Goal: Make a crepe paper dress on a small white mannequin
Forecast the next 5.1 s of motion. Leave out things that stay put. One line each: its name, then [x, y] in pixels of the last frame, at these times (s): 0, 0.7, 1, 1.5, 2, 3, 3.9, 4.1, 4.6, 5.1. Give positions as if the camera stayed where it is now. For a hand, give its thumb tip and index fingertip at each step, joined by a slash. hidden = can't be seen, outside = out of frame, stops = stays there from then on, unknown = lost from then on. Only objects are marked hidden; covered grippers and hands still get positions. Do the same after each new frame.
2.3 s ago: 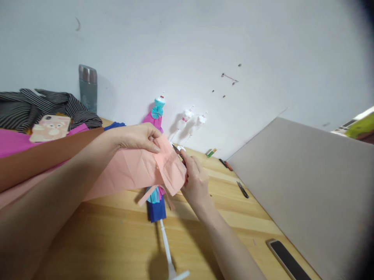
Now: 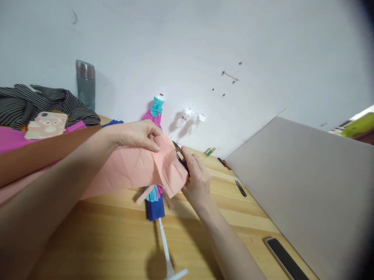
left hand: [158, 152]/[162, 152] [159, 152]/[160, 152] [159, 152]/[159, 152] [161, 155]/[163, 155] [160, 156]/[162, 155] [160, 156]/[161, 156] [161, 157]/[162, 157] [163, 159]/[163, 159] [164, 159]/[164, 158] [162, 159]/[159, 157]

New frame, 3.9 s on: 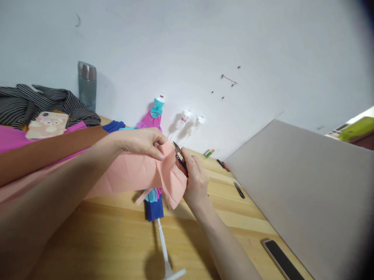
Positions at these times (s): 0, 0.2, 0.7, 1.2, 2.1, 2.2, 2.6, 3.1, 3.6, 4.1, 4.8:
large peach crepe paper sheet: [126, 173] [126, 173] [126, 173] [126, 173] [126, 171] [125, 172] [123, 170] [112, 159] [90, 156] [66, 151] [66, 163]
peach crepe paper strip: hidden hidden hidden hidden [170, 176] [169, 176] [180, 167] [198, 154] [196, 159] [197, 160] [191, 160]
blue thread snips: [181, 157] [179, 157] [180, 157] [181, 156] [179, 163] [179, 163] [188, 158] [213, 151] [206, 154] [208, 154] [200, 150]
left hand: [161, 158]/[161, 158] [163, 160]/[163, 160] [163, 160]/[163, 159] [162, 160]/[159, 158] [164, 157]/[172, 158] [164, 157]/[170, 158] [154, 153]/[156, 152] [141, 134]/[145, 133] [101, 115]/[98, 116] [9, 70]/outside [196, 156]/[185, 157]
right hand: [181, 164]/[181, 146] [179, 165]/[181, 146] [181, 165]/[181, 146] [183, 166]/[181, 147] [171, 167]/[177, 166] [170, 168]/[177, 168] [179, 163]/[183, 158] [203, 155]/[208, 150] [197, 157]/[202, 155] [200, 157]/[203, 156] [193, 157]/[194, 155]

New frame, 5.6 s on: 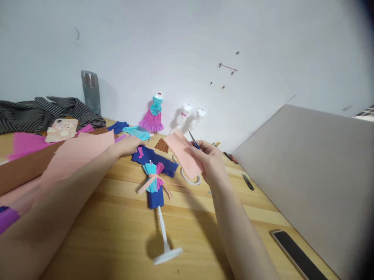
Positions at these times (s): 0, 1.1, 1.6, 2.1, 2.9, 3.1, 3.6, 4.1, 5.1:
peach crepe paper strip: [185, 154] [181, 155] [178, 175] [164, 170] [165, 165] [162, 166] [174, 167] [171, 174] [173, 159]
blue thread snips: [195, 143] [190, 144] [192, 147] [185, 155] [181, 191] stops
left hand: [137, 150]/[143, 151] [175, 141]/[178, 152] [189, 153]/[187, 153] [178, 145]/[180, 146] [177, 140]/[177, 142] [175, 145]/[174, 147] [164, 156]/[167, 154] [168, 144]/[165, 147] [162, 134]/[161, 136]
right hand: [187, 148]/[190, 148] [183, 148]/[186, 148] [184, 149]/[188, 149] [180, 155]/[183, 158] [167, 165]/[165, 156] [169, 164]/[171, 166] [179, 158]/[180, 164] [171, 164]/[172, 160] [168, 168]/[167, 170]

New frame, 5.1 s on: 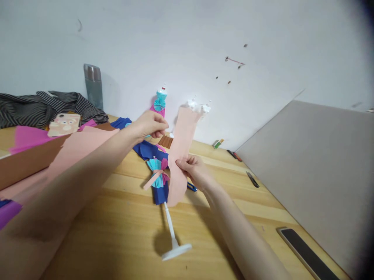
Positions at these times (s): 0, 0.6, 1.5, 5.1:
large peach crepe paper sheet: [76, 152] [76, 152] [76, 152] [43, 128]
peach crepe paper strip: [179, 153] [180, 159] [184, 159] [178, 173]
purple crepe paper sheet: [9, 212] [9, 212] [9, 212] outside
left hand: [167, 128]/[167, 130] [185, 146]/[186, 144] [182, 152]/[179, 154] [116, 130]/[114, 127]
right hand: [175, 162]/[173, 165] [178, 156]/[177, 159] [181, 153]/[181, 156] [178, 158]/[177, 161]

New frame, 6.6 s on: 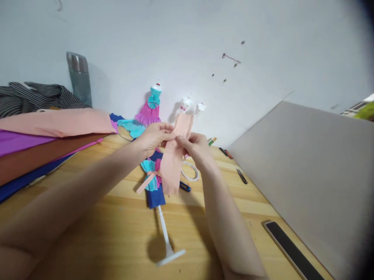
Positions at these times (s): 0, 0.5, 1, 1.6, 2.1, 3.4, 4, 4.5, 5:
peach crepe paper strip: [175, 153] [175, 154] [175, 153] [175, 152] [177, 150] [175, 146] [188, 131] [179, 137] [178, 135]
left hand: [176, 138]/[176, 131] [175, 136]/[174, 139] [176, 133]/[174, 135] [181, 133]/[179, 130] [179, 133]/[180, 129] [172, 129]/[173, 131] [180, 139]/[178, 137] [176, 134]/[175, 140] [178, 130]/[177, 134]
right hand: [176, 136]/[180, 146] [182, 136]/[187, 146] [186, 134]/[185, 136] [187, 133]/[190, 136] [188, 135]/[191, 136] [178, 145]/[181, 123] [187, 131]/[186, 140] [182, 134]/[183, 139] [185, 134]/[184, 138]

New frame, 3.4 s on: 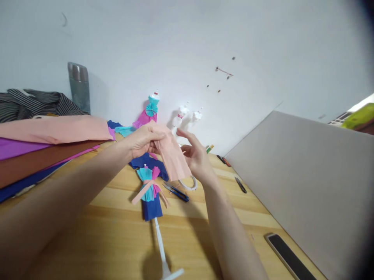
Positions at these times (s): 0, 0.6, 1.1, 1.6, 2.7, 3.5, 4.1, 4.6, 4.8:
peach crepe paper strip: [171, 153] [184, 138] [176, 144] [174, 142] [175, 140] [172, 140] [174, 135] [172, 147] [170, 149]
left hand: [169, 137]/[169, 138] [176, 147]/[174, 144] [173, 141]/[171, 147] [174, 137]/[174, 142] [174, 139]/[169, 138] [175, 139]/[169, 131] [173, 139]/[169, 123] [162, 129]/[170, 144] [168, 133]/[173, 146]
right hand: [174, 153]/[178, 130] [184, 138]/[182, 148] [179, 142]/[180, 147] [181, 141]/[181, 145] [180, 141]/[181, 146] [175, 145]/[179, 146] [177, 144]/[172, 148] [173, 147]/[173, 147] [171, 149]/[172, 147]

